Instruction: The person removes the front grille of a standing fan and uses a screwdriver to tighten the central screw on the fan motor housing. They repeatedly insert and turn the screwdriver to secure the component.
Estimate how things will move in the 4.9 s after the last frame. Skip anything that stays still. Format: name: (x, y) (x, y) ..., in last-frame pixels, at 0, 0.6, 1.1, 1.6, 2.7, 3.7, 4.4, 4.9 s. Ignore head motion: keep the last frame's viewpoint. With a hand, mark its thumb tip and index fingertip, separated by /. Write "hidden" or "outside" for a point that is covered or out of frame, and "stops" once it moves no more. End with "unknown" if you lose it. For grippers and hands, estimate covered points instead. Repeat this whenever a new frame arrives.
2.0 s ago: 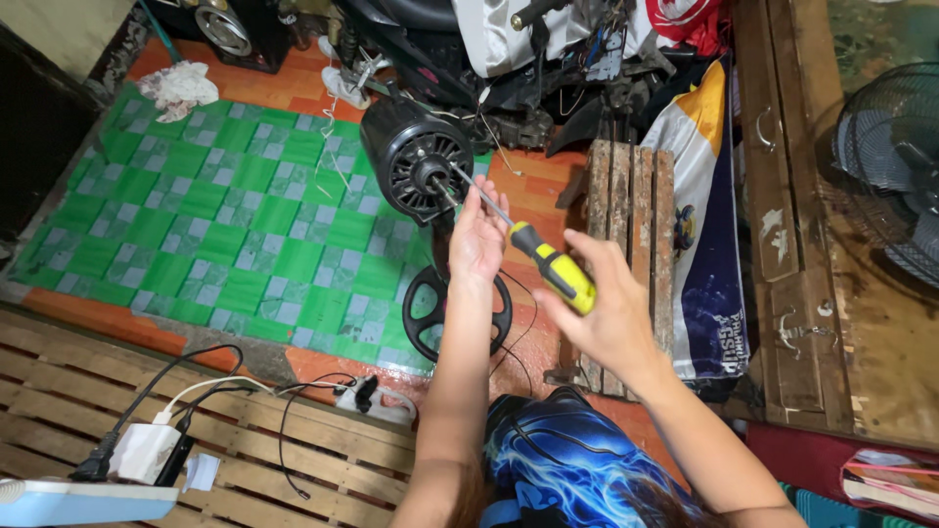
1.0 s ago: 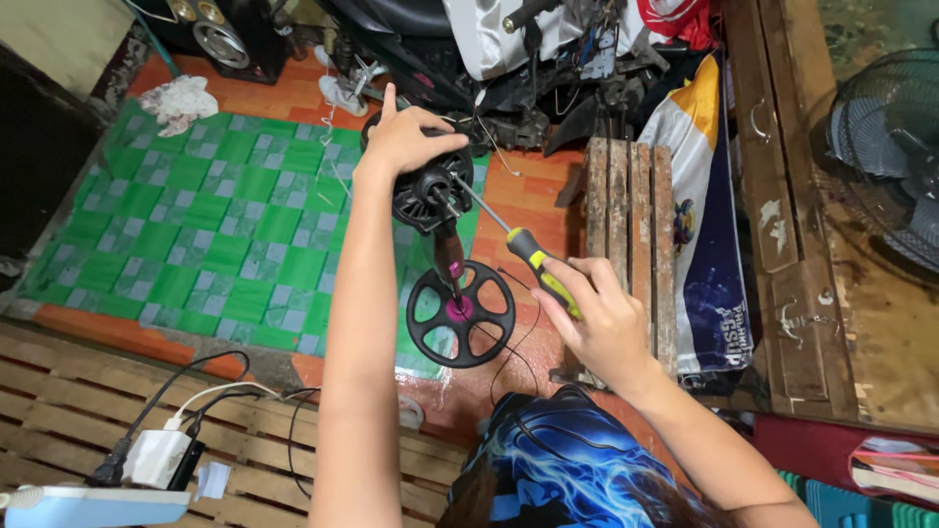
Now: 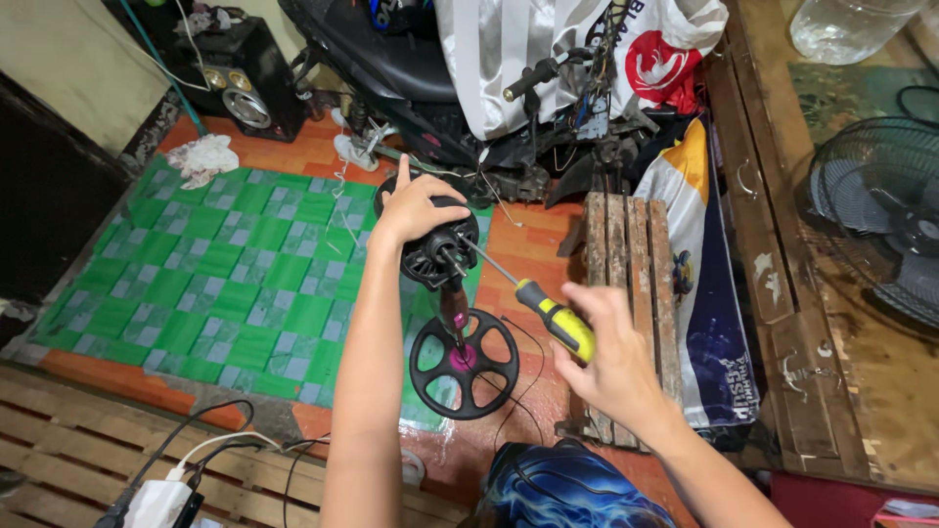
yellow and black screwdriver: (531, 296) (538, 286) (536, 280) (536, 283) (524, 283) (516, 282) (519, 275) (514, 274)
right hand: (555, 339)/(575, 286) (558, 319)/(573, 278) (555, 313)/(571, 273) (553, 312)/(570, 272) (550, 325)/(566, 277) (556, 332)/(549, 289) (541, 314)/(534, 280) (543, 317)/(546, 278)

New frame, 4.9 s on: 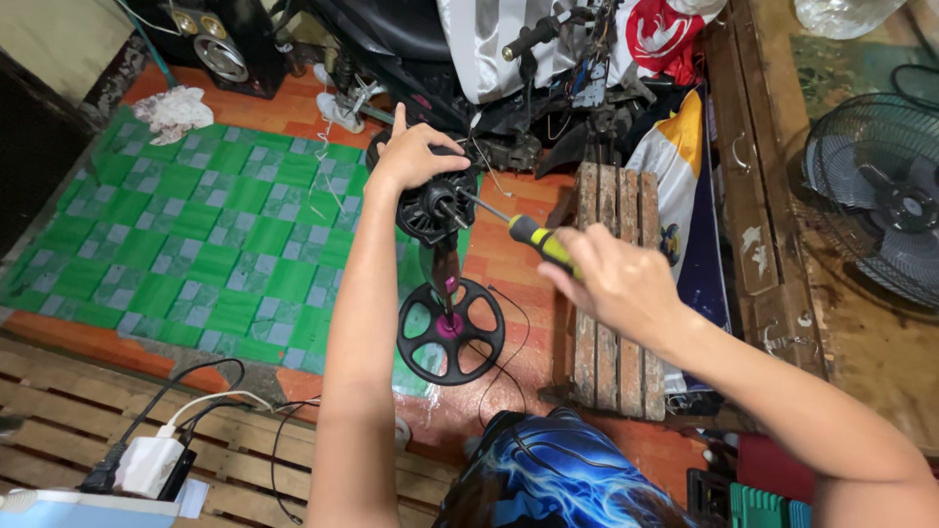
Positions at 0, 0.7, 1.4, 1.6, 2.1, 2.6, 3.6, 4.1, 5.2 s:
yellow and black screwdriver: (522, 229) (520, 234) (530, 228) (527, 232) (543, 223) (543, 226) (540, 232) (536, 228) (529, 239)
right hand: (551, 274)/(556, 233) (556, 284)/(541, 246) (550, 257)/(559, 219) (561, 279)/(546, 226) (570, 243)/(574, 206) (566, 257)/(570, 221) (563, 278)/(563, 238) (556, 274)/(557, 212) (559, 293)/(545, 247)

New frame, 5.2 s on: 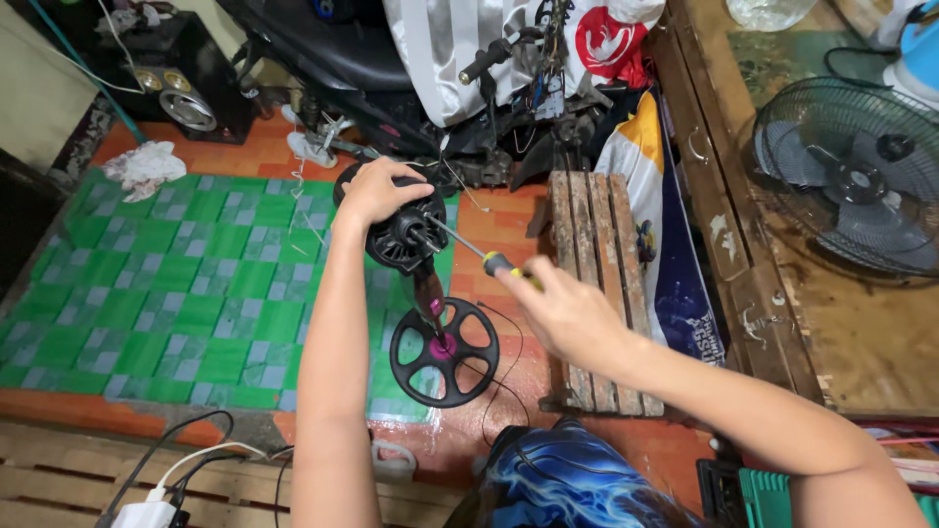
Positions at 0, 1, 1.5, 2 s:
yellow and black screwdriver: (493, 263) (512, 263) (542, 287) (570, 305)
left hand: (427, 194)/(420, 184) (426, 197)/(419, 185) (383, 227)/(380, 206) (425, 293)/(421, 278)
right hand: (528, 311)/(509, 269) (541, 295)/(538, 262) (573, 322)/(573, 289) (603, 342)/(604, 312)

